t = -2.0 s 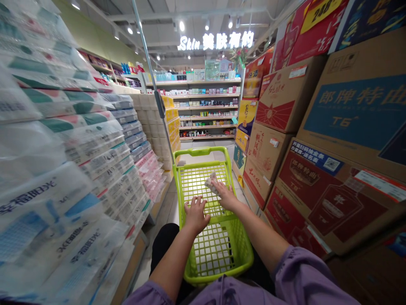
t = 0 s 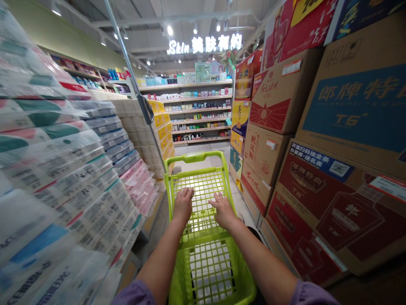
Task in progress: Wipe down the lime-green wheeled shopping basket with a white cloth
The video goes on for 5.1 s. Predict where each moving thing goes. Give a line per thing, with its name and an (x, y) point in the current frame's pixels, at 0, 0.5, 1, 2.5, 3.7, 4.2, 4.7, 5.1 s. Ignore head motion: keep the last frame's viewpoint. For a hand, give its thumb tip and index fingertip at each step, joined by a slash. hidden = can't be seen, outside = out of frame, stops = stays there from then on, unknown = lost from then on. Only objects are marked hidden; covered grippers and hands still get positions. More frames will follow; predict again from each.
small white cloth: (189, 190) (203, 200) (203, 204) (192, 196) (199, 207) (197, 201) (208, 208) (197, 204)
left hand: (189, 200)/(195, 191) (200, 206)/(202, 197) (194, 209)/(202, 200) (191, 205)/(196, 197) (195, 213)/(202, 205) (195, 208)/(199, 201) (196, 213)/(205, 206) (193, 212)/(199, 203)

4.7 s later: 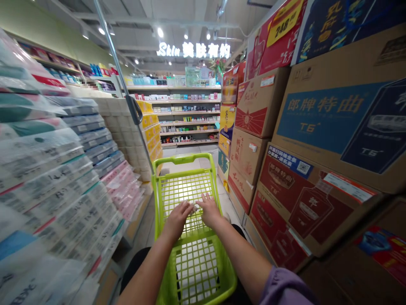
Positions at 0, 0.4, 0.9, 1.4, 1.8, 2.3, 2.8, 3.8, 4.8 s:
small white cloth: (193, 208) (182, 204) (188, 207) (181, 205) (187, 208) (176, 199) (191, 205) (176, 190) (182, 183)
left hand: (181, 213)/(190, 206) (177, 213)/(184, 203) (182, 214)/(190, 205) (179, 212)/(185, 204) (186, 215)/(192, 208) (175, 208)/(181, 197) (185, 212)/(194, 204) (176, 197)/(184, 189) (179, 191)/(187, 182)

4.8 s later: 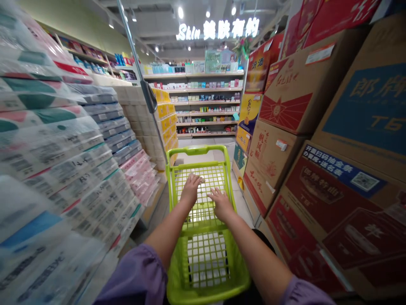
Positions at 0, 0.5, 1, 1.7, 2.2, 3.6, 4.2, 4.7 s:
small white cloth: (196, 179) (193, 179) (197, 184) (204, 191) (191, 190) (199, 196) (200, 197) (194, 193)
left hand: (192, 187)/(201, 177) (191, 188)/(200, 181) (193, 195)/(204, 187) (198, 201)/(208, 194) (189, 199)/(196, 190) (196, 202)/(201, 194) (197, 206)/(205, 196) (196, 205)/(202, 194)

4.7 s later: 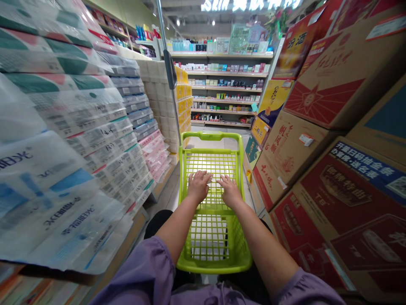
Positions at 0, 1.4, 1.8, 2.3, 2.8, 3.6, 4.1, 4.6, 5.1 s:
small white cloth: (205, 175) (199, 167) (198, 167) (199, 167) (206, 172) (194, 168) (200, 175) (202, 178) (204, 179)
left hand: (206, 187)/(213, 177) (198, 177)/(207, 168) (198, 176)/(205, 167) (196, 178)/(205, 167) (200, 181)/(211, 174) (195, 179)/(203, 168) (194, 190)/(206, 178) (197, 191)/(207, 180) (200, 191)/(210, 181)

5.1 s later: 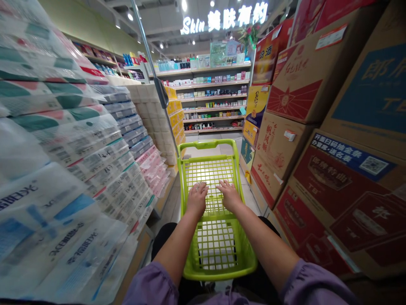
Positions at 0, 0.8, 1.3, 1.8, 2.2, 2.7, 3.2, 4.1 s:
small white cloth: (203, 186) (215, 193) (202, 186) (203, 185) (205, 187) (202, 184) (202, 185) (206, 188)
left hand: (200, 198)/(209, 187) (209, 202)/(218, 195) (201, 198)/(210, 187) (204, 197)/(208, 187) (217, 200)/(217, 187) (200, 199)/(209, 185) (200, 200)/(209, 187) (209, 198)/(213, 188)

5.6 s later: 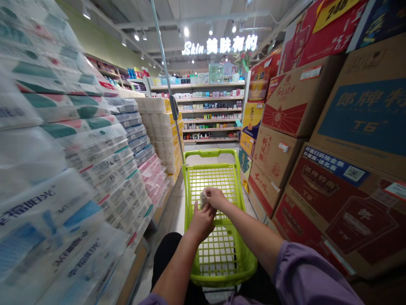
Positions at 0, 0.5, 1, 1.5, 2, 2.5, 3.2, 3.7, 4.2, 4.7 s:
small white cloth: (204, 198) (203, 197) (215, 201) (220, 199) (223, 198) (224, 200) (221, 200) (225, 196) (226, 193) (221, 197)
left hand: (212, 224)/(219, 208) (212, 222)/(220, 210) (213, 225)/(219, 208) (213, 226)/(219, 213) (219, 230)/(218, 216) (215, 217)/(218, 216) (212, 217)/(218, 216) stops
right hand: (207, 198)/(204, 197) (203, 201)/(199, 193) (218, 203)/(214, 204) (219, 207)/(216, 197) (223, 203)/(220, 190) (225, 202)/(218, 195) (224, 203)/(217, 191) (226, 204)/(219, 196) (226, 203)/(221, 196) (223, 207)/(215, 198)

